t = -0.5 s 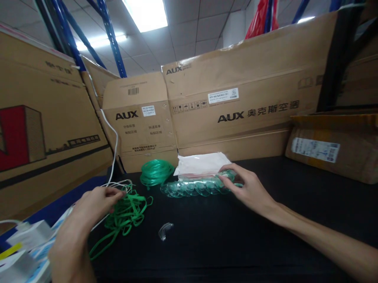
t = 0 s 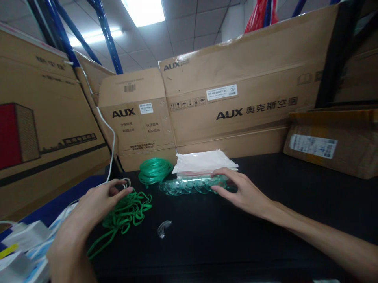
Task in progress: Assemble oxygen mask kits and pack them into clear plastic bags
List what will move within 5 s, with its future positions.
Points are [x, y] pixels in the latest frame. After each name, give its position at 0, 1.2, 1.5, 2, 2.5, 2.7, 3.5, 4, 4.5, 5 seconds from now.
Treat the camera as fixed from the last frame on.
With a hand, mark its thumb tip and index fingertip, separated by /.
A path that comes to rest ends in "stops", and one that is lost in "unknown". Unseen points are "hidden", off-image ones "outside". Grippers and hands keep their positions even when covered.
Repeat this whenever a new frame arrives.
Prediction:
clear green oxygen mask: [220, 182] [211, 196] [208, 196] [207, 196] [209, 196] [209, 196] [208, 192] [207, 194] [207, 187] [210, 195]
left hand: [133, 185]/[129, 186] [197, 193]/[202, 193] [203, 195]/[208, 191] [205, 197]/[209, 192] [202, 190]/[202, 194] [204, 189]/[201, 194] [200, 183]/[206, 185] [202, 188]/[208, 190] [204, 183]/[208, 189] [203, 190]/[209, 188]
right hand: [213, 187]/[210, 178] [209, 211]/[204, 193] [209, 213]/[200, 191] [211, 210]/[199, 189] [214, 192]/[207, 194] [215, 193]/[212, 199] [213, 189]/[202, 183] [212, 194]/[200, 187] [211, 187]/[203, 184] [209, 193]/[206, 195]

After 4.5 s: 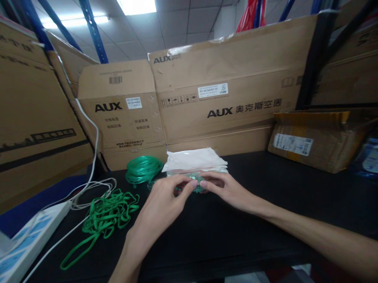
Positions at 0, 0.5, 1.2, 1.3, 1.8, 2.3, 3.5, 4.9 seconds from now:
clear green oxygen mask: [197, 185] [200, 193] [224, 239] [225, 240] [225, 238] [224, 240] [231, 216] [221, 236]
metal nose clip: [194, 182] [196, 188] [214, 230] [216, 231] [215, 226] [214, 226] [219, 209] [155, 229]
left hand: [194, 181]/[198, 187] [193, 188]/[199, 186] [206, 229]/[208, 232] [209, 234]/[215, 241] [212, 237]/[218, 241] [211, 235]/[218, 242] [221, 219]/[226, 205] [155, 237]/[163, 212]
right hand: [200, 185]/[193, 182] [199, 191]/[196, 193] [218, 229]/[215, 241] [221, 233]/[215, 243] [222, 232]/[210, 228] [220, 233]/[208, 236] [226, 226]/[220, 213] [220, 244]/[215, 229]

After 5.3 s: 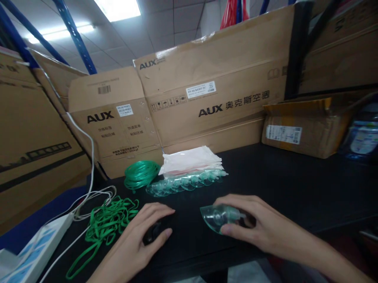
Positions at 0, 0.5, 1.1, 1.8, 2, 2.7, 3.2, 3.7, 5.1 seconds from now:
clear green oxygen mask: [220, 218] [220, 167] [219, 173] hidden hidden hidden hidden hidden hidden
stack of nested green masks: [168, 187] [168, 187] [168, 187] [168, 187] [168, 187] [162, 187] [171, 186] [175, 186] [177, 206]
stack of nested green masks: [205, 178] [205, 178] [205, 178] [209, 178] [208, 178] [210, 179] [206, 179] [218, 176] [190, 182]
left hand: [167, 229]/[174, 212] [202, 183]/[209, 170] [200, 183]/[209, 172] [202, 183]/[209, 168] [202, 183]/[210, 169] [202, 183]/[211, 170] [172, 167]/[176, 165] [176, 185]/[184, 175] [171, 178]/[174, 171]
right hand: [220, 224]/[214, 206] [221, 171]/[216, 163] [219, 180]/[214, 171] [218, 173]/[211, 171] [217, 174]/[211, 172] [214, 178]/[209, 173] [211, 178]/[203, 170] [193, 186]/[186, 175] [176, 210]/[173, 189]

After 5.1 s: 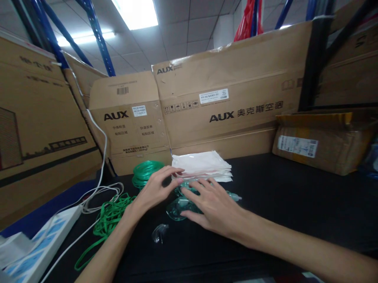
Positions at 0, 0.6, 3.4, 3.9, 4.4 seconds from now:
stack of nested green masks: [184, 208] [196, 204] [191, 199] [191, 199] [200, 195]
left hand: [183, 179]/[185, 173] [173, 210]/[173, 200] unknown
right hand: [186, 212]/[183, 191] [224, 204]/[215, 188] unknown

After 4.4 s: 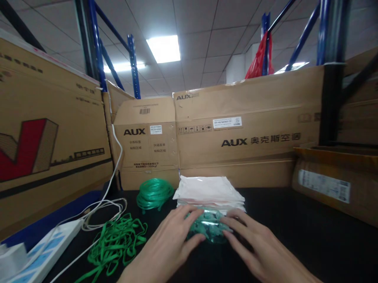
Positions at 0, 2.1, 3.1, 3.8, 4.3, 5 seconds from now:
clear green oxygen mask: hidden outside outside outside outside [223, 274]
stack of nested green masks: [207, 228] [190, 230] stops
left hand: [200, 242]/[206, 217] outside/[221, 260] outside/[223, 271] [213, 280]/[221, 276] outside [211, 270]/[216, 279]
right hand: [228, 232]/[214, 222] outside/[220, 267] outside/[222, 279] outside/[222, 279] outside/[220, 275] outside

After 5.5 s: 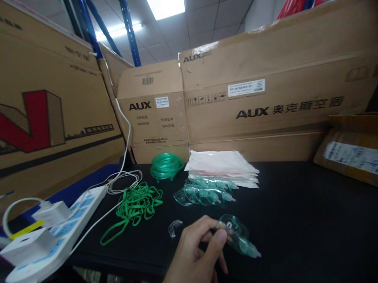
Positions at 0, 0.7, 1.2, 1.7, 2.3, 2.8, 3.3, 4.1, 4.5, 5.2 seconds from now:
clear green oxygen mask: [236, 235] [241, 244] [242, 240] [244, 249] [243, 253] [247, 250] [238, 242] [239, 242] [240, 240] [234, 262]
left hand: [227, 230]/[231, 240] [228, 235]/[229, 247] [229, 235]/[228, 245] [230, 235]/[230, 250] [233, 236]/[231, 252] [236, 241]/[236, 258] [226, 228]/[226, 245] [232, 238]/[232, 252] [218, 228]/[213, 223] [223, 242]/[220, 246]

